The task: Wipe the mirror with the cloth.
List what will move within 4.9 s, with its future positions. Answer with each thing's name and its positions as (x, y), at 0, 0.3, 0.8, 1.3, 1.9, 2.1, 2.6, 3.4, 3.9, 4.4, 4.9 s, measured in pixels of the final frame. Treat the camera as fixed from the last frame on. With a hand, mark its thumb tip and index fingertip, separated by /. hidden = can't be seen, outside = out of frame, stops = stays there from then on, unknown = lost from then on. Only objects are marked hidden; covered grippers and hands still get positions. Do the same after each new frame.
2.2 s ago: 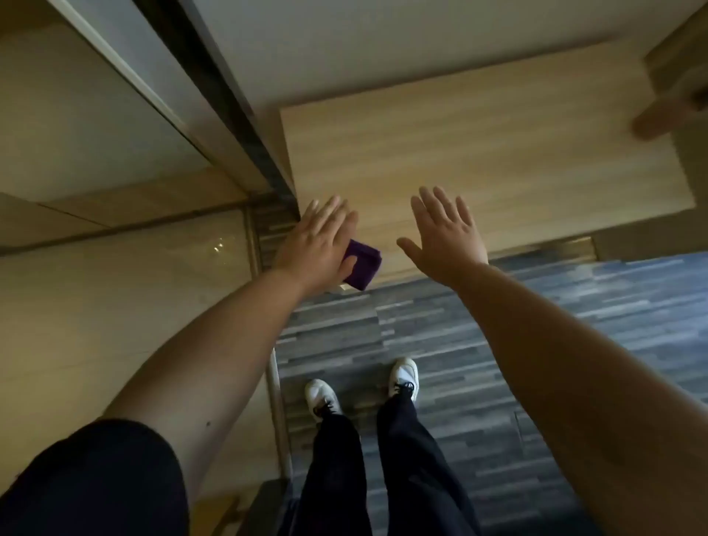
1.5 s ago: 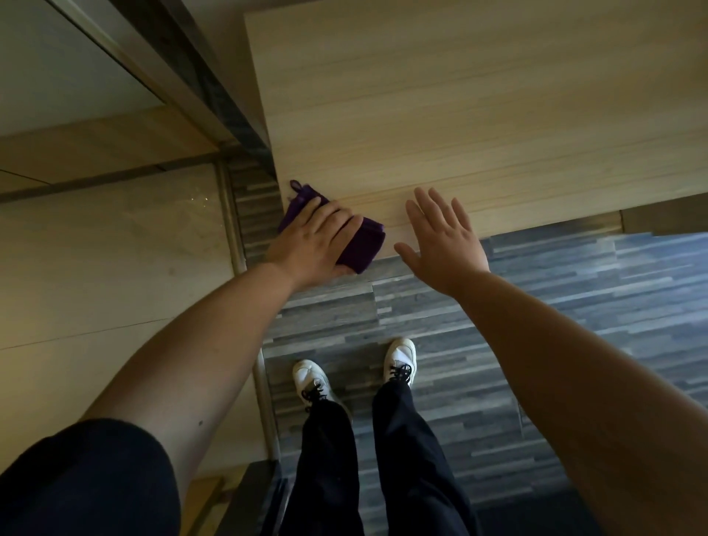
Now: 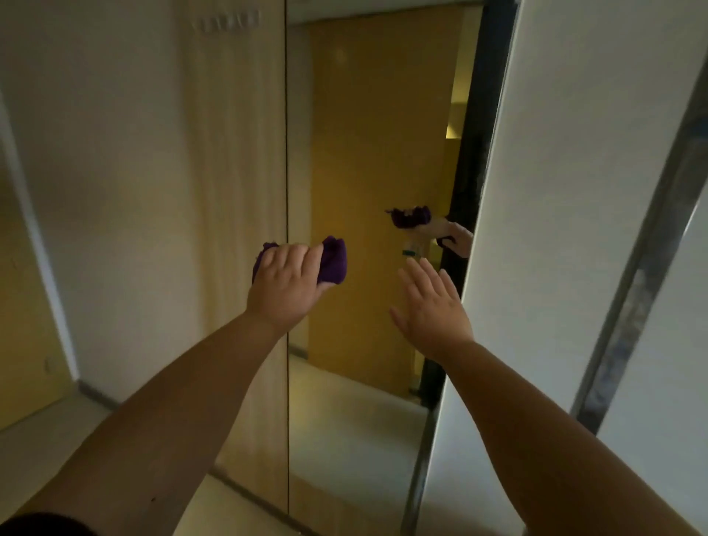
purple cloth: (303, 261) (304, 212) (308, 142) (296, 105) (315, 38) (313, 19) (303, 143) (356, 11) (349, 169) (360, 106) (391, 65)
left hand: (328, 282)/(311, 246) (327, 228)/(309, 195) (327, 156)/(311, 128) (316, 115)/(301, 89) (331, 45)/(320, 13) (332, 20)/outside (323, 157)/(319, 130) (376, 12)/outside (369, 188)/(371, 160) (375, 115)/(374, 88) (416, 75)/(415, 39)
right hand: (387, 303)/(400, 264) (374, 244)/(385, 209) (374, 155)/(387, 128) (363, 115)/(379, 90) (367, 99)/(387, 67) (368, 100)/(388, 69) (371, 102)/(387, 74) (410, 98)/(423, 70) (408, 97)/(421, 77) (441, 104)/(459, 72) (446, 108)/(458, 78)

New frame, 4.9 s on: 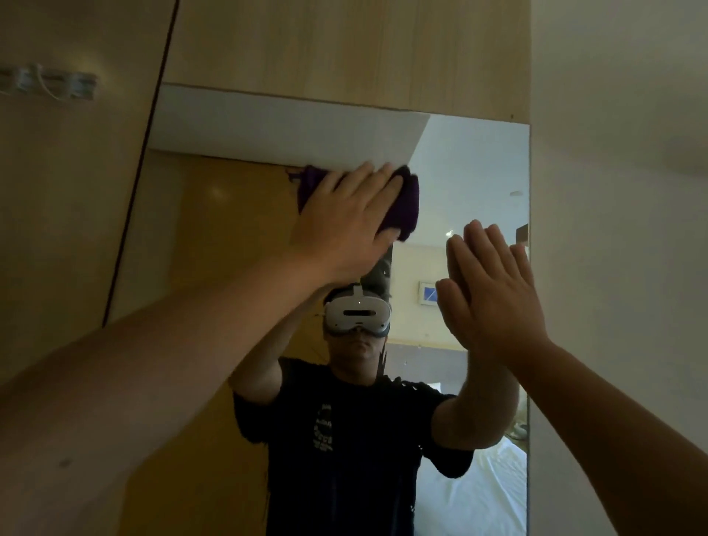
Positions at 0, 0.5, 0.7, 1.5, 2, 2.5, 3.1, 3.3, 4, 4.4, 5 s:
purple cloth: (358, 202) (341, 415) (351, 401) (420, 273) (425, 471) (479, 170) (464, 446) (457, 454) (105, 389) (120, 358) outside
left hand: (397, 223)/(391, 175) (362, 464)/(378, 401) (359, 405)/(382, 379) (456, 305)/(455, 252) (431, 472)/(458, 447) (518, 189)/(509, 147) (486, 484)/(505, 431) (478, 462)/(500, 439) (130, 399)/(137, 357) (155, 371)/(150, 332) outside
right hand: (448, 277)/(456, 237) (470, 281)/(474, 250) (473, 290)/(478, 256) (508, 280)/(502, 245) (549, 266)/(549, 234) (553, 290)/(567, 251) (575, 302)/(574, 269) (566, 316)/(561, 282) (264, 441)/(283, 388) (258, 454)/(286, 401) (259, 456)/(285, 402)

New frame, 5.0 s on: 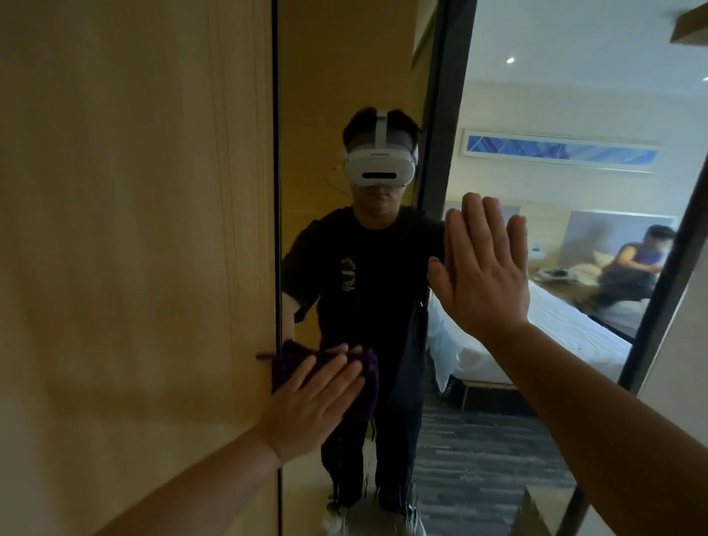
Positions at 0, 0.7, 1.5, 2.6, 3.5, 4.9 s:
purple cloth: (325, 381) (437, 138) (428, 355) (482, 407) (514, 457) (560, 457)
left hand: (341, 398)/(360, 367) (467, 165)/(480, 104) (436, 353)/(459, 332) (495, 405)/(514, 390) (527, 468)/(551, 443) (585, 473)/(594, 454)
right hand: (437, 254)/(462, 206) (517, 278)/(542, 230) (578, 296)/(607, 248) (620, 318)/(649, 274) (646, 346)/(650, 301) (668, 362)/(673, 314)

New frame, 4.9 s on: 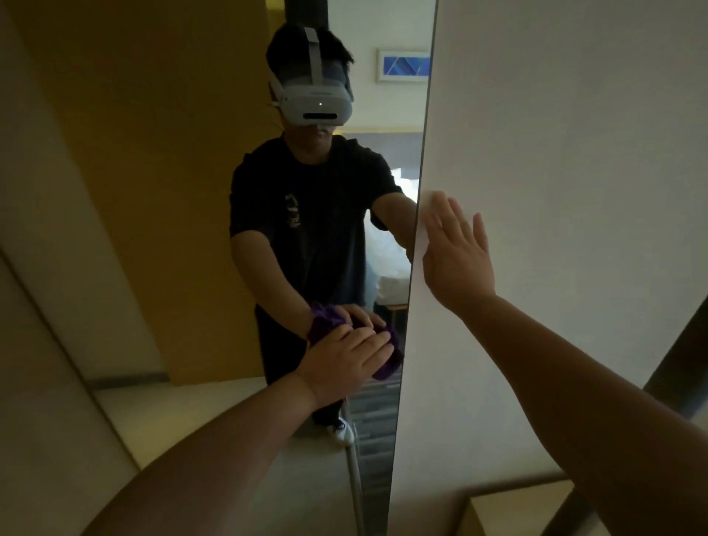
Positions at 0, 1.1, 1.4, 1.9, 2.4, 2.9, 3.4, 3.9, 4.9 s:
purple cloth: (355, 348) (95, 318) (137, 320) (86, 319) (146, 385) (195, 469) (161, 354) (232, 405) (264, 300)
left hand: (371, 357)/(386, 340) (127, 325)/(113, 298) (160, 320)/(155, 303) (101, 325)/(97, 293) (182, 396)/(170, 367) (214, 467)/(219, 455) (179, 363)/(176, 336) (257, 415)/(252, 388) (291, 313)/(287, 279)
right hand: (431, 248)/(431, 204) (227, 383)/(219, 341) (234, 383)/(240, 347) (231, 382)/(240, 345) (234, 382)/(240, 346) (275, 397)/(285, 360) (292, 386)/(303, 352) (297, 387)/(304, 355) (344, 391)/(356, 367)

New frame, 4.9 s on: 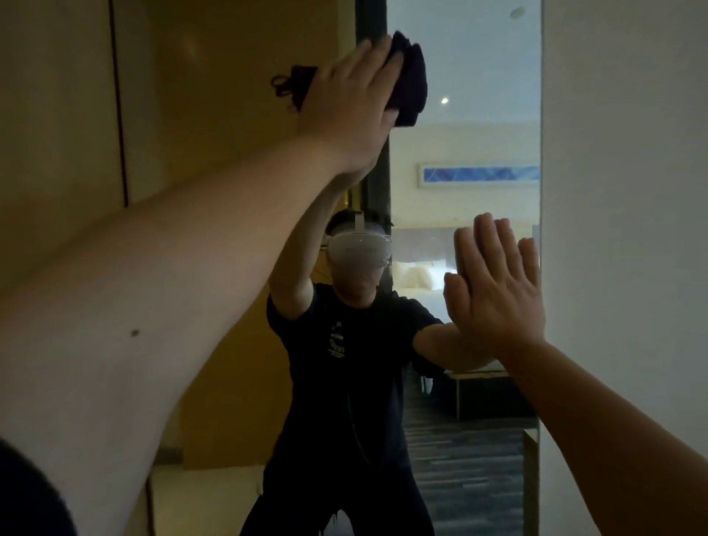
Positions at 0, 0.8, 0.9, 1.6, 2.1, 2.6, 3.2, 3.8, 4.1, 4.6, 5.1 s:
purple cloth: (361, 86) (392, 391) (396, 375) (440, 244) (444, 418) (472, 156) (488, 424) (303, 446) (178, 456) (208, 408) outside
left hand: (393, 101)/(392, 50) (407, 406)/(429, 377) (405, 375)/(427, 351) (473, 271)/(473, 219) (467, 424)/(481, 400) (489, 177)/(502, 133) (508, 447)/(523, 407) (319, 449)/(334, 417) (192, 462)/(211, 422) (242, 425)/(243, 384) outside
right hand: (454, 272)/(470, 227) (502, 286)/(508, 246) (510, 297)/(514, 252) (505, 296)/(509, 255) (521, 294)/(513, 258) (560, 300)/(568, 251) (571, 298)/(564, 253) (415, 405)/(405, 363) (315, 451)/(313, 402) (315, 440)/(315, 393) (321, 445)/(317, 396)

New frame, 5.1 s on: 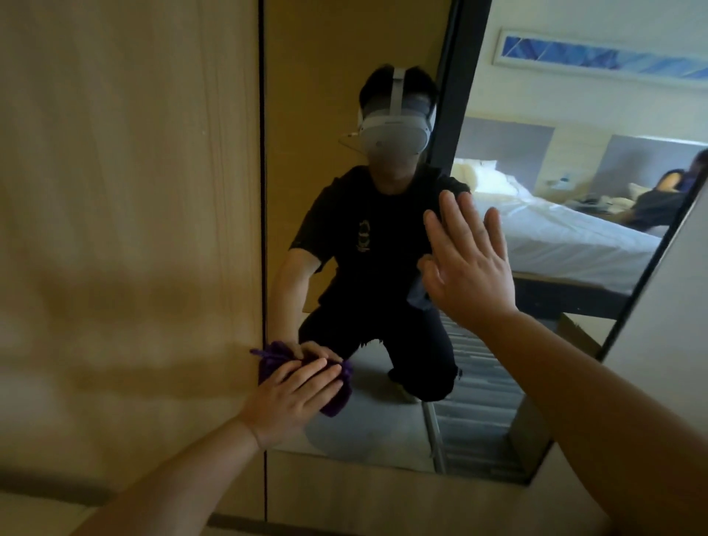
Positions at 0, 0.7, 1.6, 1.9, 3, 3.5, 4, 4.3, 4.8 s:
purple cloth: (306, 385) (465, 94) (411, 292) (511, 127) (586, 131) (502, 342) (582, 247) (640, 198) (547, 392)
left hand: (316, 390)/(340, 372) (483, 111)/(503, 74) (417, 293)/(445, 277) (524, 145)/(555, 103) (573, 155)/(622, 113) (516, 356)/(544, 335) (597, 252)/(617, 235) (653, 223)/(679, 187) (571, 408)/(583, 391)
right hand: (427, 255)/(433, 209) (523, 243)/(535, 198) (557, 246)/(576, 200) (558, 246)/(578, 204) (629, 280)/(637, 239) (623, 277)/(639, 239) (667, 293)/(693, 246) (655, 290)/(687, 248) (666, 294)/(686, 250)

